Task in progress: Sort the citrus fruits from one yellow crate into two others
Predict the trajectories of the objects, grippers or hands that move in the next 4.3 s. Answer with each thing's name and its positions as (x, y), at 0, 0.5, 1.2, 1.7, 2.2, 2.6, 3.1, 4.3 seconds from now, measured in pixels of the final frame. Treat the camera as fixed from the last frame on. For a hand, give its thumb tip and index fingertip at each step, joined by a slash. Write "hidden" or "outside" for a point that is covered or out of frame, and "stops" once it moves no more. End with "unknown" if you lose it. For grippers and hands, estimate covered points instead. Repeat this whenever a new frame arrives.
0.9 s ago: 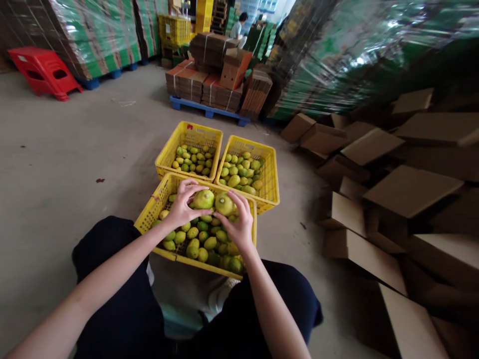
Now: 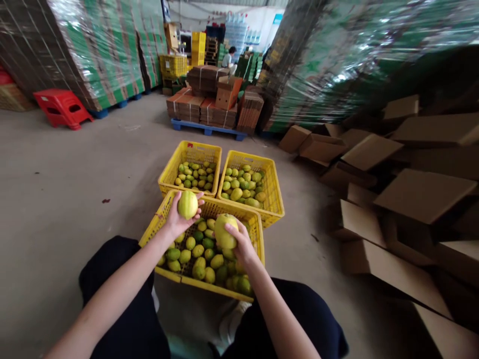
small yellow-green lemon: (188, 204) (197, 204) (204, 217) (207, 214) (200, 219) (210, 283) hidden hidden
smooth yellow lemon: (226, 230) (219, 228) (227, 222) (229, 220) (241, 223) (261, 226) hidden hidden
left hand: (182, 187)/(201, 192) (192, 199)/(201, 199) (208, 230)/(206, 209) (199, 213)/(203, 208) (207, 212)/(214, 219) (221, 274)/(216, 278) (196, 238)/(196, 237) (194, 244)/(191, 242)
right hand: (222, 221)/(218, 216) (224, 222)/(214, 221) (223, 228)/(231, 216) (235, 219)/(229, 213) (250, 210)/(236, 212) (269, 217)/(257, 213) unknown

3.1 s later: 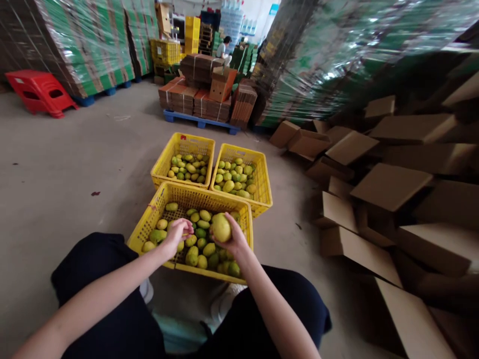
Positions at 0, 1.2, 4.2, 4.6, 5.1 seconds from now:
round green lemon: hidden hidden (230, 216) (237, 203) (232, 211)
left hand: (190, 229)/(191, 227) (188, 235)/(186, 233) (199, 253)/(195, 247) (202, 223)/(196, 209) (207, 214)/(201, 200)

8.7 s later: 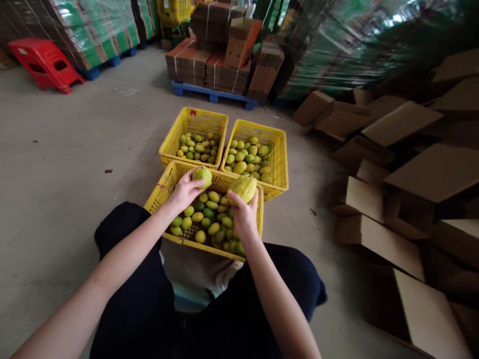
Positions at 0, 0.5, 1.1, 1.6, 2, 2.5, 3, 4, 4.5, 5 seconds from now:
round green lemon: (201, 177) (210, 189) (212, 190) (209, 193) (216, 192) (213, 184) (208, 188) (209, 181) stops
large ridged yellow lemon: (242, 189) (233, 196) (235, 193) (229, 202) (237, 196) (228, 194) (230, 195) (234, 189) (231, 190) (224, 194)
left hand: (204, 181)/(200, 168) (215, 201)/(214, 180) (217, 206)/(213, 183) (209, 180)/(213, 197) (218, 192)/(214, 184) (209, 181)/(209, 173) (210, 179)/(208, 181) (216, 191)/(206, 172) (211, 188)/(210, 175) unknown
right hand: (232, 190)/(245, 182) (229, 199)/(239, 183) (231, 199)/(240, 181) (233, 186)/(226, 192) (242, 183)/(235, 186) (235, 183)/(230, 183) (238, 182)/(231, 184) (227, 194)/(239, 178) (223, 200)/(239, 178) (225, 193)/(229, 181)

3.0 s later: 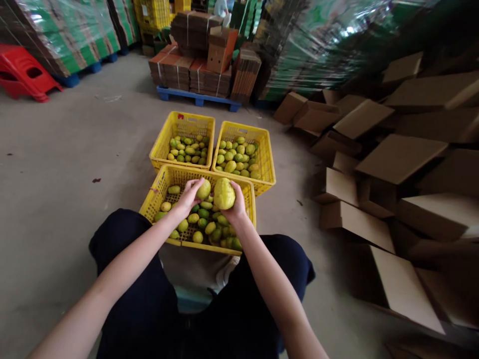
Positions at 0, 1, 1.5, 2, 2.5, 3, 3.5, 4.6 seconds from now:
round green lemon: (202, 188) (203, 182) (206, 182) (206, 184) (205, 186) (204, 181) stops
left hand: (203, 180)/(202, 182) (211, 190)/(199, 173) (205, 187)/(203, 175) unknown
right hand: (230, 180)/(223, 183) (221, 192)/(231, 176) (218, 198)/(231, 177) (219, 192)/(222, 180) (225, 187)/(224, 183) (229, 186)/(226, 181) (227, 201)/(223, 179) (231, 188)/(234, 183)

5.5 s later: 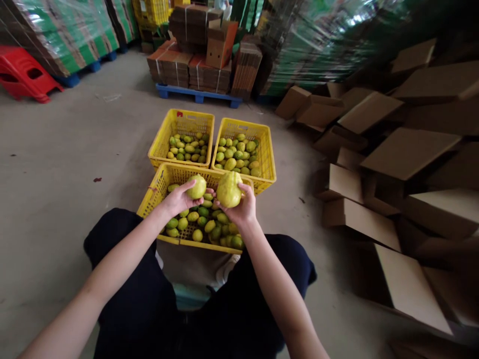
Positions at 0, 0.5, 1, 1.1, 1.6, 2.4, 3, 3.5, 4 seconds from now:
round green lemon: (196, 186) (195, 191) (198, 193) (200, 194) (197, 193) (193, 195) (187, 204) (190, 207) (193, 212)
large ridged yellow lemon: (230, 189) (219, 195) (218, 202) (219, 205) (220, 197) (213, 196) (206, 206) (239, 194) (243, 195)
left hand: (198, 180)/(205, 183) (195, 175)/(202, 186) (194, 183)/(202, 190) (197, 184)/(206, 193) (201, 200)/(199, 185) (184, 194)/(199, 178) (186, 190)/(187, 189) (188, 195)/(197, 196) (194, 195)/(201, 199)
right hand: (236, 181)/(223, 182) (222, 184)/(212, 185) (223, 188)/(212, 197) (224, 191)/(213, 199) (211, 198)/(221, 189) (215, 201)/(215, 191) (212, 194)/(204, 195) (249, 185)/(237, 181) (251, 183)/(239, 182)

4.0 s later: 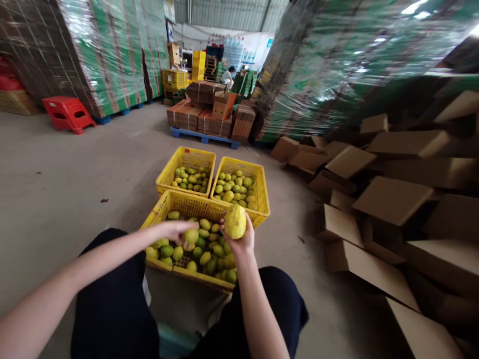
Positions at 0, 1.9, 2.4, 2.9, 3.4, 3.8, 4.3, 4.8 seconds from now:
large light green lemon: hidden hidden hidden hidden hidden (216, 234) (188, 205) (169, 197)
left hand: (193, 218)/(198, 223) (168, 201)/(172, 198) (169, 201)/(174, 200) (175, 196)/(179, 195) (174, 195)/(178, 195) (181, 198)/(184, 199) (191, 203)/(191, 202) (164, 179)/(176, 188)

